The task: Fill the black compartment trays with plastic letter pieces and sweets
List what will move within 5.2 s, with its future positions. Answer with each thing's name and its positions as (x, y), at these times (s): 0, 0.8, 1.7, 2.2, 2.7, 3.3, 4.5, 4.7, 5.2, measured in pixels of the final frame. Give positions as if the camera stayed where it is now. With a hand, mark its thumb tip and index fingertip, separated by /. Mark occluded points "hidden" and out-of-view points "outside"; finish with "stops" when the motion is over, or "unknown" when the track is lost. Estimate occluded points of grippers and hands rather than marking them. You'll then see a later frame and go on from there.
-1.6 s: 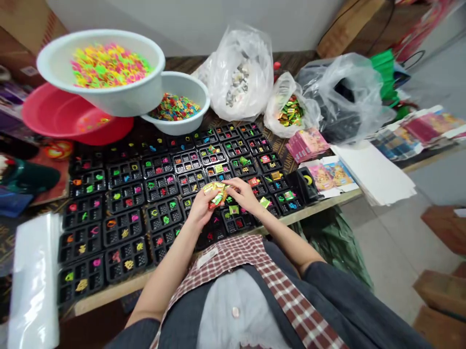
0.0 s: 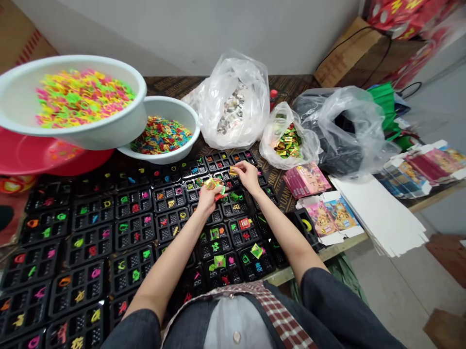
first handful of foil sweet packets: (214, 186) (203, 186) (209, 189) (207, 192) (205, 205) (161, 235) (148, 217) (150, 217) (143, 221)
gold foil sweet packet: hidden hidden (226, 174) (244, 156) stops
lime foil sweet packet: hidden hidden hidden hidden (210, 196) (197, 161) stops
yellow foil sweet packet: hidden hidden hidden hidden hidden hidden hidden (153, 206) (172, 190)
left hand: (226, 186)/(219, 180) (211, 180)/(207, 176) (221, 186)/(214, 185) (213, 184)/(210, 181) (208, 195)/(209, 195) (158, 230)/(161, 221) (152, 209)/(149, 207) (155, 209)/(152, 208) (145, 209)/(145, 211)
right hand: (232, 169)/(231, 171) (221, 157)/(218, 155) (224, 168)/(223, 171) (242, 151)/(242, 151) (208, 197)/(208, 198) (198, 157)/(194, 156) (151, 186)/(154, 180) (145, 214)/(146, 208) (170, 188)/(166, 189)

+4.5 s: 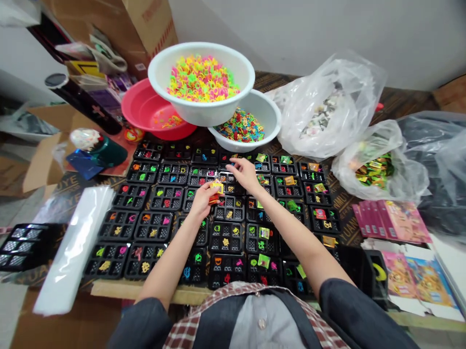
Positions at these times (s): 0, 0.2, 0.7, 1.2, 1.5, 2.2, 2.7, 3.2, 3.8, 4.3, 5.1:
first handful of foil sweet packets: (216, 191) (219, 192) (212, 192) (211, 197) (212, 207) (209, 245) (200, 260) (207, 270) (154, 263) (172, 257) hidden
yellow foil sweet packet: hidden (224, 183) (235, 174) hidden hidden hidden hidden hidden hidden hidden hidden
gold foil sweet packet: hidden hidden hidden (232, 183) (232, 200) hidden hidden hidden hidden hidden hidden
red foil sweet packet: hidden hidden hidden hidden hidden hidden hidden (213, 263) (193, 255) (189, 258) (189, 258)
orange foil sweet packet: hidden hidden hidden hidden hidden hidden hidden hidden (156, 260) (188, 235) hidden
left hand: (223, 185)/(217, 183) (228, 187)/(221, 185) (218, 183)/(214, 185) (220, 186)/(213, 191) (214, 197)/(215, 198) (214, 241)/(213, 231) (194, 249)/(201, 243) (203, 270)/(209, 258) (154, 256)/(153, 256) (174, 252)/(176, 248) (172, 233)/(175, 225)
right hand: (225, 165)/(226, 161) (219, 187)/(217, 183) (234, 173)/(230, 172) (227, 187)/(226, 184) (228, 198)/(228, 195) (224, 230)/(223, 225) (231, 257)/(228, 260) (206, 263)/(199, 262) (192, 253)/(190, 255) (187, 235)/(186, 231) (198, 193)/(194, 191)

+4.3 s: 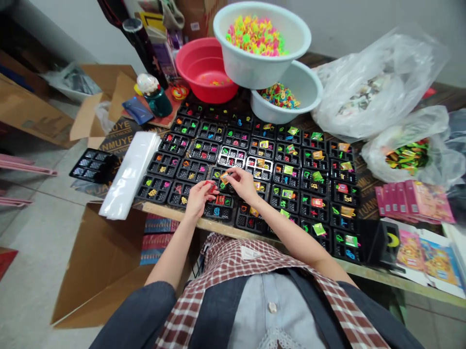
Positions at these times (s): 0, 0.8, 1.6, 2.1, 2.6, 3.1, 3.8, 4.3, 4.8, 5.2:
second handful of foil sweet packets: hidden hidden hidden hidden (440, 142) (269, 163) (229, 152) (210, 140) (213, 144) (206, 142)
left hand: (216, 182)/(214, 184) (215, 169)/(214, 167) (210, 165)/(197, 154) (218, 163)/(211, 155) (226, 164)/(222, 158) (258, 147)/(268, 155) (222, 139)/(232, 141) (211, 137)/(212, 132) (216, 138)/(212, 137) (210, 138)/(208, 135)
right hand: (224, 177)/(222, 174) (235, 147)/(230, 146) unknown

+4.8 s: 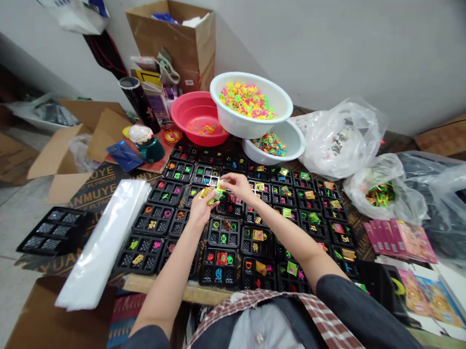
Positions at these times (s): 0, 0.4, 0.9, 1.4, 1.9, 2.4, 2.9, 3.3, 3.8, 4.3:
second handful of foil sweet packets: (213, 195) (206, 192) (201, 191) (198, 188) (192, 190) (196, 194) (172, 189) (170, 190) (172, 184) (176, 190)
green foil sweet packet: hidden hidden (216, 166) (213, 150) stops
yellow foil sweet packet: hidden hidden hidden hidden hidden (199, 185) (215, 180) (219, 180) (207, 187) (199, 193)
left hand: (216, 189)/(211, 187) (210, 188)/(208, 184) (206, 186)/(202, 183) (198, 183)/(197, 181) (194, 183)/(193, 183) (200, 185)/(198, 187) (172, 183)/(167, 182) (167, 186)/(161, 187) (170, 180)/(166, 182) (180, 180)/(178, 181)
right hand: (220, 181)/(219, 178) (235, 152)/(234, 152) (215, 165)/(213, 164) (209, 154)/(208, 156) (210, 167)/(207, 166) (197, 187)/(199, 186) (213, 176)/(217, 175) (216, 178)/(218, 175) (206, 185)/(205, 186) (197, 192)/(197, 192)

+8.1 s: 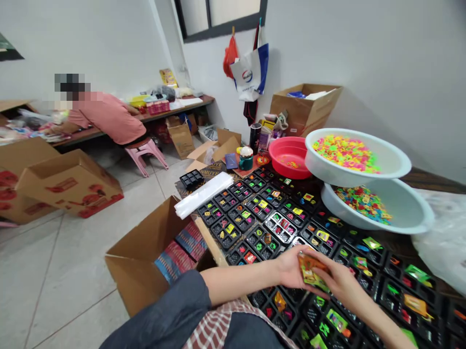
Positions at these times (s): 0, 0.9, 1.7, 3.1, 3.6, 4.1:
third handful of foil sweet packets: (313, 271) (249, 222) (226, 203) (228, 199) (241, 186) (245, 187)
left hand: (305, 244)/(319, 260) (246, 211)/(252, 213) (228, 199)/(228, 197) (236, 195)/(234, 194) (247, 181)/(244, 182) (249, 182)/(246, 184)
right hand: (309, 261)/(299, 251) (251, 205)/(250, 208) (234, 186)/(237, 182) (235, 199)/(236, 199) (261, 175)/(260, 174) (249, 181)/(248, 179)

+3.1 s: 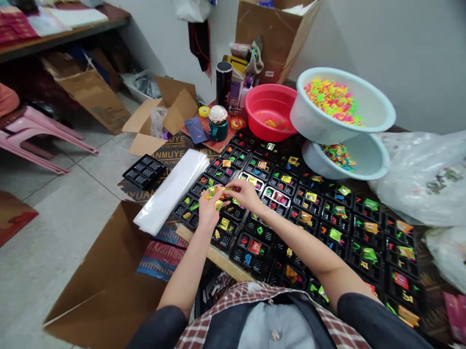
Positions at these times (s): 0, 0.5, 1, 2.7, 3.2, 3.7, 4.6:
third handful of foil sweet packets: (215, 195) (224, 169) (229, 169) (247, 172) (419, 287) hidden hidden
left hand: (224, 187)/(220, 184) (231, 162)/(226, 162) (234, 163)/(229, 164) (257, 173)/(250, 171) (436, 302)/(415, 283) unknown
right hand: (222, 190)/(223, 190) (242, 146)/(240, 145) (234, 160)/(230, 158) outside outside outside outside

